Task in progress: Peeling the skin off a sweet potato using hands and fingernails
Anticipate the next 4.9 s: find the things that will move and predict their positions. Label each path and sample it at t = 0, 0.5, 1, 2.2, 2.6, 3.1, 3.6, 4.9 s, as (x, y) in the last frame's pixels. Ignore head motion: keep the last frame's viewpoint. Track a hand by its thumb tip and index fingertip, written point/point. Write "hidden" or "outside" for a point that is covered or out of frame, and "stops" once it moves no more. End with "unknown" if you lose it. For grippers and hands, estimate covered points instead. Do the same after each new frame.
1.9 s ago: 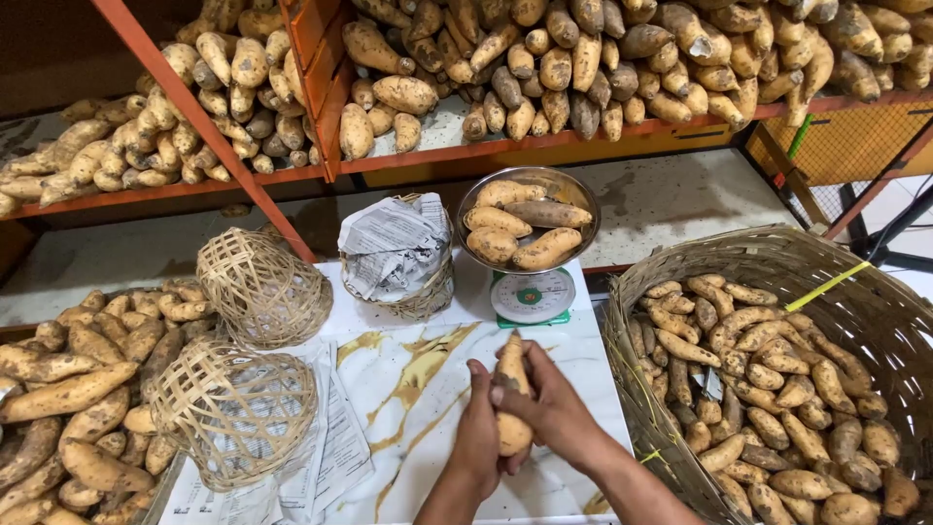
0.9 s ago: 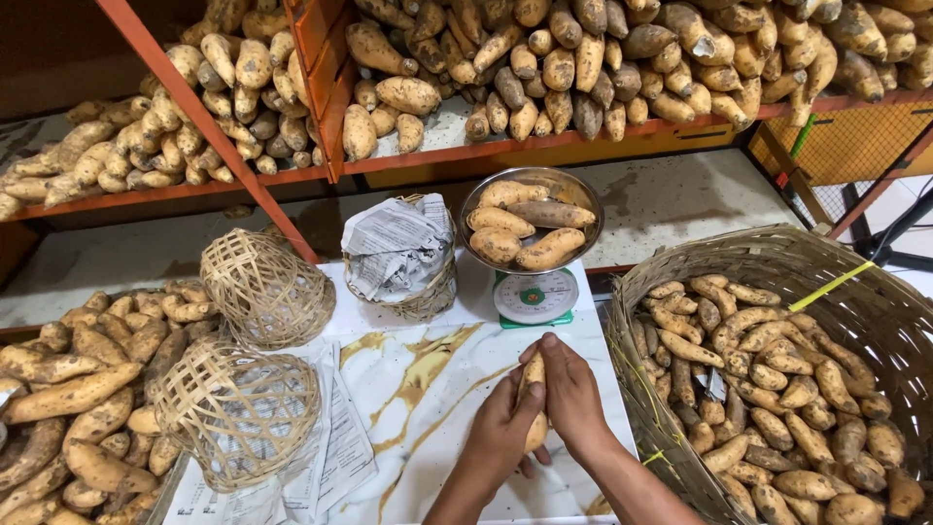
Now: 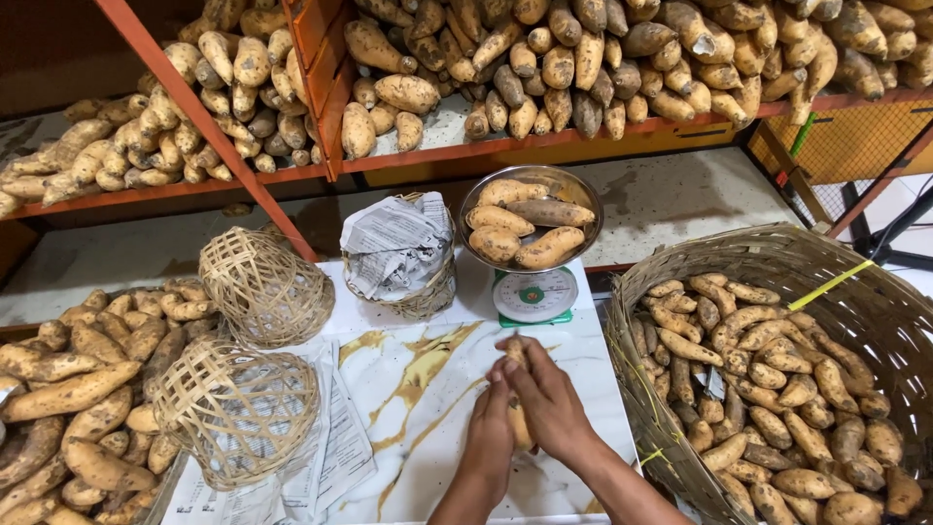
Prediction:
tapered tan sweet potato with dark patches: (518, 394) (475, 377) (483, 379) (512, 405) (518, 392) (509, 393) (504, 389) (533, 392)
left hand: (496, 372)/(512, 366) (455, 362)/(449, 354) (473, 359)/(479, 379) (503, 375)/(526, 373) (517, 373)/(530, 375) (522, 381)/(522, 371) (520, 376)/(520, 369) (525, 375)/(545, 374)
right hand: (509, 360)/(495, 351) (485, 411)/(484, 357) (491, 409)/(486, 355) (511, 362)/(501, 324) (529, 348)/(501, 336) (537, 351)/(510, 346) (536, 348)/(501, 336) (548, 335)/(516, 340)

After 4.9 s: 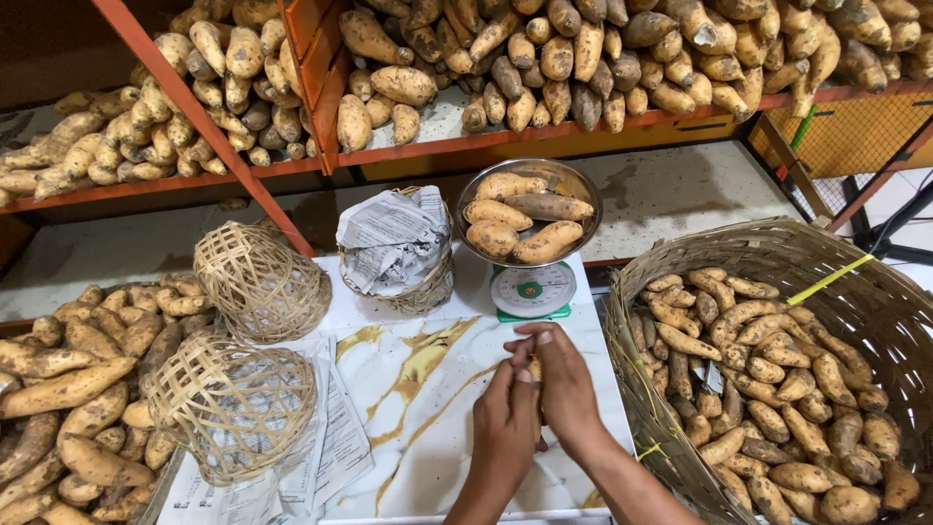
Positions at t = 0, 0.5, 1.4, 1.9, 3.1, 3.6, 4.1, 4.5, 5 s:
tapered tan sweet potato with dark patches: (531, 388) (523, 399) (530, 409) (532, 410) (495, 382) (504, 379) (511, 377) (504, 412) (482, 365)
left hand: (522, 371)/(542, 369) (492, 365)/(526, 367) (507, 372)/(530, 362) (528, 372)/(531, 383) (485, 359)/(488, 336) (505, 364)/(501, 354) (500, 359)/(496, 345) (505, 381)/(507, 367) (477, 353)/(471, 336)
right hand: (545, 331)/(513, 335) (517, 341)/(495, 340) (519, 339)/(506, 317) (529, 332)/(507, 349) (480, 398)/(469, 340) (531, 334)/(489, 334) (510, 362)/(517, 330) (500, 380)/(484, 327) (497, 386)/(497, 340)

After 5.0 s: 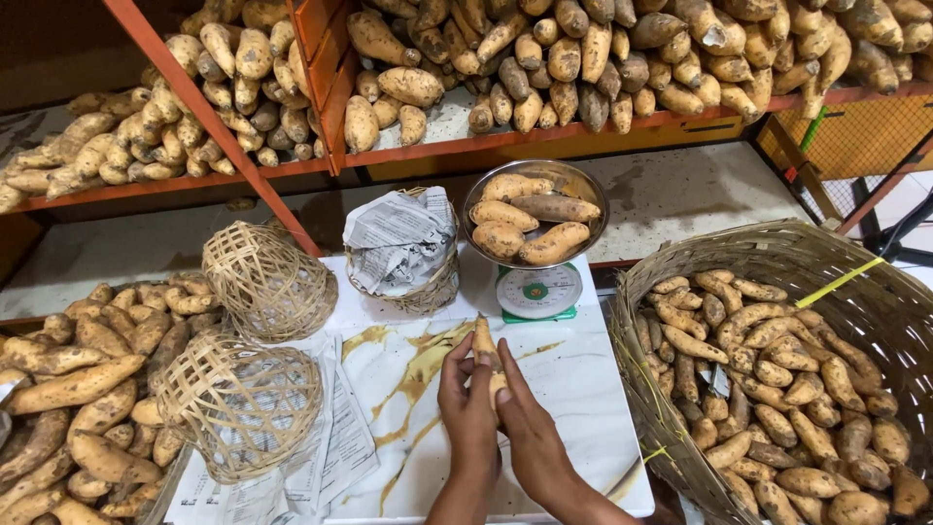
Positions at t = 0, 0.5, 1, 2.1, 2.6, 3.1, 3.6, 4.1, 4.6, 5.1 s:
tapered tan sweet potato with dark patches: (488, 367) (504, 354) (489, 360) (485, 394) (480, 376) (533, 399) (541, 406) (520, 385) (559, 396) (566, 407)
left hand: (483, 355)/(476, 338) (512, 371)/(485, 336) (499, 357)/(463, 332) (458, 352)/(481, 343) (446, 359)/(492, 348) (517, 364)/(532, 343) (562, 394)/(560, 403) (493, 367)/(520, 367) (551, 376)/(560, 350) (566, 388)/(573, 360)
right hand: (503, 388)/(503, 342) (509, 381)/(509, 343) (511, 388)/(500, 340) (481, 418)/(493, 388) (494, 405)/(488, 353) (550, 327)/(513, 370) (545, 329)/(525, 366) (506, 365)/(489, 362) (580, 326)/(542, 350) (582, 335)/(556, 363)

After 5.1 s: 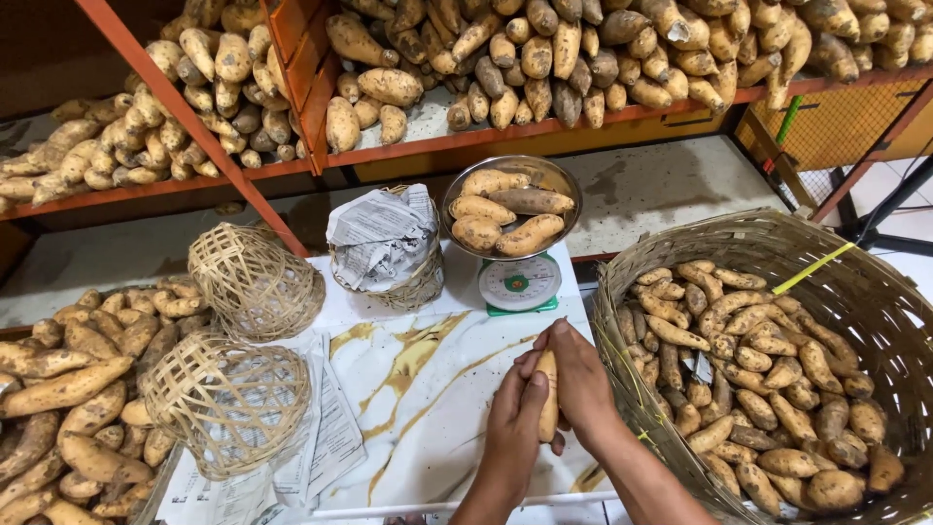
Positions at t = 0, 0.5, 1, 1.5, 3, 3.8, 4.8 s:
tapered tan sweet potato with dark patches: (544, 391) (545, 399) (525, 367) (502, 353) (469, 409) (469, 368) (476, 357)
left hand: (542, 372)/(551, 346) (534, 373)/(553, 405) (514, 366)/(512, 362) (463, 352)/(456, 334) (465, 341)/(464, 385) (477, 339)/(488, 348) (478, 338)/(486, 353)
right hand: (558, 321)/(534, 350) (547, 319)/(527, 349) (527, 328)/(514, 305) (487, 366)/(483, 333) (458, 463)/(473, 446) (481, 411)/(483, 359) (482, 397)/(514, 413)

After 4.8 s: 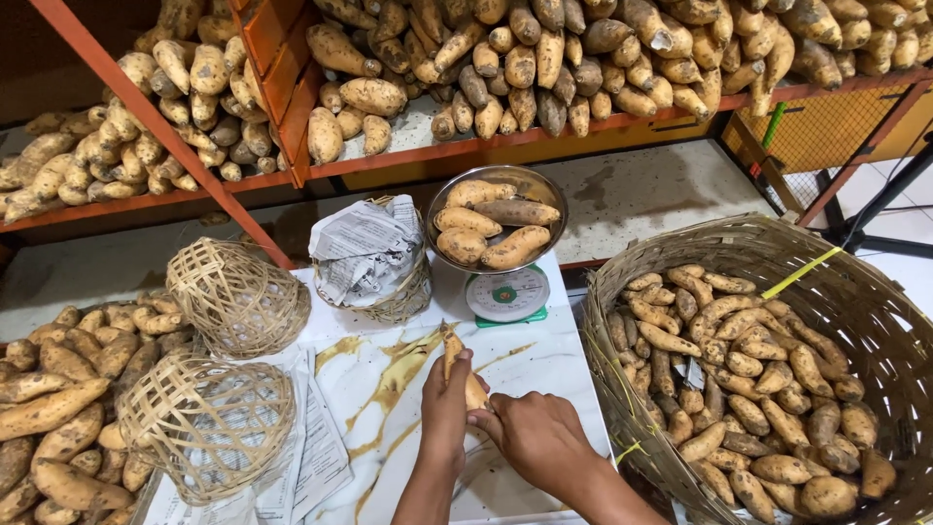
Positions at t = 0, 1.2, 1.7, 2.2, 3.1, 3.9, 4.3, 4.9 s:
tapered tan sweet potato with dark patches: (464, 373) (480, 378) (509, 376) (456, 374) (464, 387) (466, 388) (462, 390) (484, 371)
left hand: (466, 354)/(474, 369) (467, 358)/(480, 370) (534, 390)/(514, 354) (411, 357)/(444, 340) (439, 376)/(462, 365) (437, 376)/(457, 363) (436, 368)/(451, 367) (467, 359)/(485, 336)
right hand: (471, 415)/(504, 430) (490, 364)/(499, 395) (509, 338)/(488, 337) (474, 384)/(483, 380) (467, 397)/(472, 388) (462, 408)/(483, 376) (460, 411)/(475, 374) (486, 374)/(480, 358)

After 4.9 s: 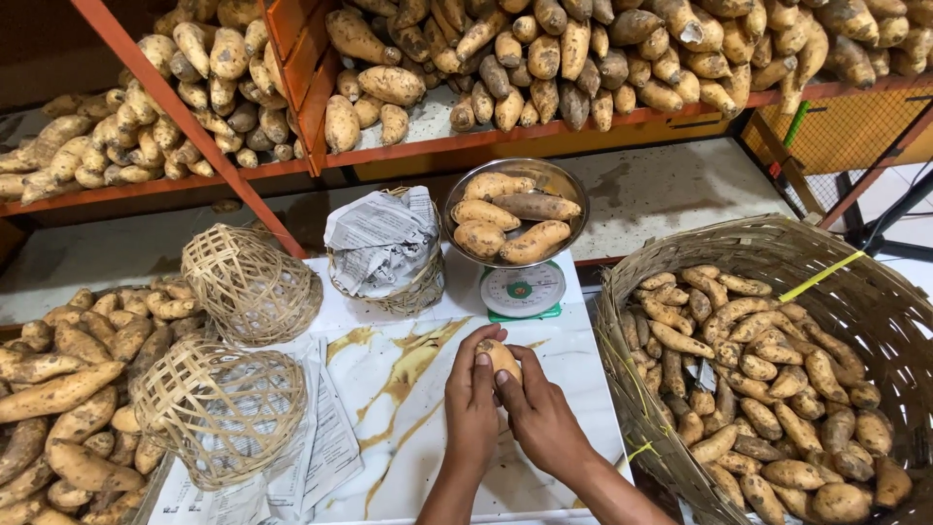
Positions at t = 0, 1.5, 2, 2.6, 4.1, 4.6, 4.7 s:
tapered tan sweet potato with dark patches: (499, 366) (529, 426) (523, 418) (513, 403) (491, 379) (489, 419) (494, 432)
left hand: (482, 354)/(500, 332) (503, 371)/(516, 366) (501, 371)/(511, 357) (503, 367)/(519, 371) (464, 347)/(477, 355) (474, 347)/(494, 375) (484, 360)/(496, 390)
right hand: (501, 369)/(493, 353) (514, 346)/(504, 311) (515, 338)/(483, 345) (512, 342)/(498, 364) (486, 416)/(497, 359) (471, 436)/(477, 453) (482, 449)/(480, 462)

